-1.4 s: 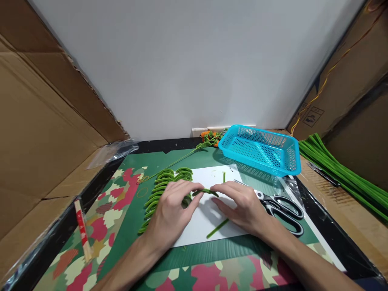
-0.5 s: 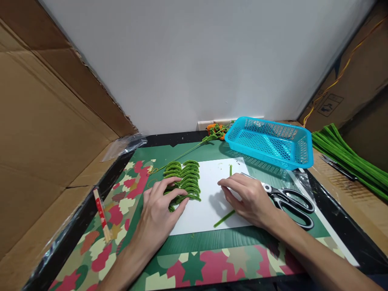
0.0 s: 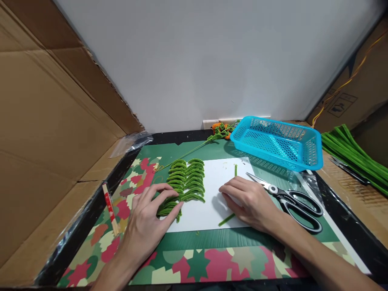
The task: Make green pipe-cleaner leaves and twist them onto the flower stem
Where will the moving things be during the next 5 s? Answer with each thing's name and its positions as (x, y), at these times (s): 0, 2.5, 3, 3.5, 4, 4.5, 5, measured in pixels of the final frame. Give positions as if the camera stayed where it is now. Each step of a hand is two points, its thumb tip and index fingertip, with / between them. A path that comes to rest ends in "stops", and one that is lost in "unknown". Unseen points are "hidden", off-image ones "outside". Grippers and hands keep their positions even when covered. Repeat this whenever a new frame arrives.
short green pipe cleaner: (228, 218) (231, 194) (223, 175) (231, 182) (233, 177) (234, 182) (235, 180)
right hand: (226, 195)/(221, 198) (239, 187)/(236, 191) (225, 173)/(223, 178) (243, 186)/(237, 188) (233, 174)/(229, 176) (233, 174)/(234, 178) (235, 172)/(236, 176)

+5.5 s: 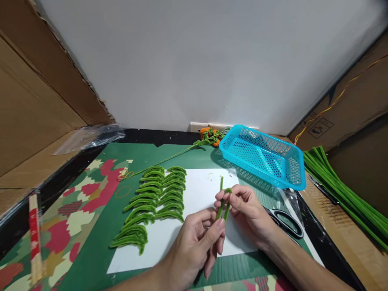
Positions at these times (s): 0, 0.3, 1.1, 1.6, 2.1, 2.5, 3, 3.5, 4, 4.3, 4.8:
short green pipe cleaner: (225, 203) (226, 202) (224, 203) (231, 204) (221, 209) (217, 206) (201, 207) (201, 212) (205, 220) (204, 219) (204, 223)
left hand: (226, 218)/(222, 235) (224, 216)/(225, 235) (229, 221)/(227, 235) (226, 220)/(226, 222) (216, 218)/(214, 210) (223, 218)/(206, 201) (215, 206)/(208, 193) (218, 208)/(216, 210) (222, 216)/(219, 219) (224, 218)/(223, 217) (227, 220)/(223, 223)
right hand: (227, 196)/(228, 200) (230, 194)/(230, 198) (228, 196)/(229, 198) (233, 193)/(234, 202) (219, 205)/(223, 201) (218, 217)/(208, 195) (224, 211)/(215, 191) (230, 212)/(223, 214) (229, 215)/(223, 218) (229, 218)/(224, 224) (229, 225)/(231, 237)

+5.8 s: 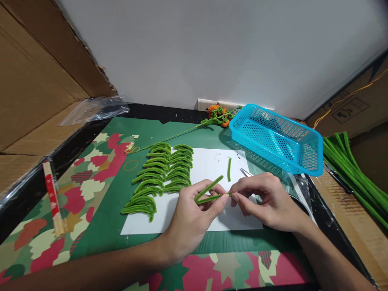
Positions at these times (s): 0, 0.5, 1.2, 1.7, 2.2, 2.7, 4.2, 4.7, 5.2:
short green pipe cleaner: (207, 196) (209, 196) (207, 196) (216, 189) (223, 190) (222, 187) (220, 185) (234, 187) (235, 191)
left hand: (231, 195)/(228, 199) (236, 203)/(228, 202) (227, 192)/(227, 198) (207, 178)/(221, 182) (222, 182)/(218, 196) (218, 180)/(212, 193) (220, 179)/(218, 194) (237, 203)/(228, 203) (238, 205)/(230, 204)
right hand: (234, 198)/(231, 206) (235, 201)/(234, 208) (232, 190)/(232, 200) (237, 189)/(242, 198) (234, 185)/(234, 191) (228, 191)/(224, 188) (230, 177)/(231, 185) (235, 175)/(237, 182) (239, 181)/(241, 186)

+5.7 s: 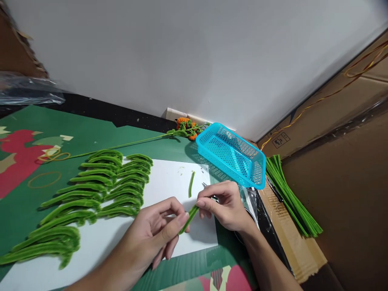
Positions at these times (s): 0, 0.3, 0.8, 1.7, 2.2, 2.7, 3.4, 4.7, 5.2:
short green pipe cleaner: (189, 219) (190, 217) (191, 217) (192, 200) (194, 196) (191, 203) (200, 187) (189, 193) (180, 199)
left hand: (189, 215)/(182, 229) (193, 221)/(183, 229) (194, 225)/(177, 237) (186, 212)/(180, 216) (189, 208)/(181, 226) (178, 195)/(173, 201) (170, 193)/(174, 185) (183, 199)/(174, 208) (184, 200)/(178, 203)
right hand: (193, 204)/(195, 213) (192, 203)/(194, 213) (191, 208)/(194, 217) (183, 207)/(193, 225) (194, 192)/(200, 211) (191, 207)/(189, 201) (201, 189)/(198, 185) (199, 192)/(198, 187) (193, 204)/(188, 202)

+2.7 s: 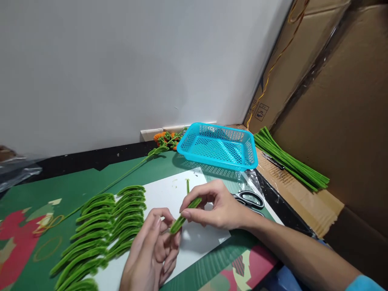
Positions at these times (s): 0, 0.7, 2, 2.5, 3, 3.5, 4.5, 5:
short green pipe cleaner: (184, 216) (186, 198) (180, 207) (175, 216) (177, 218) (179, 217) (176, 224) (178, 253)
left hand: (170, 214)/(172, 220) (162, 216)/(168, 204) (176, 216)/(174, 226) (178, 216)/(177, 219) (176, 216)/(179, 230) (178, 218)/(181, 229) (175, 225)/(173, 236) (184, 240)/(178, 242)
right hand: (180, 223)/(181, 216) (187, 200)/(186, 197) (186, 204)/(187, 198) (189, 215)/(183, 216) (186, 218)/(186, 217) (187, 216)/(190, 223) (190, 216)/(185, 219) (222, 194)/(216, 195)

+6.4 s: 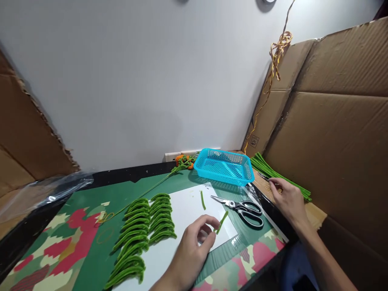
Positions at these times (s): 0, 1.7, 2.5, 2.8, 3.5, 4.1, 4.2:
long green pipe cleaner: hidden (227, 212) (225, 223) (226, 211) (213, 191) (218, 192) (219, 193)
left hand: (219, 231)/(221, 230) (196, 213)/(201, 213) (191, 218)/(211, 234) (225, 229)/(216, 253) (210, 218)/(212, 234) (221, 224)/(219, 236) (223, 227)/(222, 236)
right hand: (271, 182)/(268, 182) (249, 201)/(237, 205) (229, 211)/(228, 216) (230, 202)/(230, 201) (215, 185)/(217, 195) (218, 184)/(216, 191) (218, 183)/(216, 190)

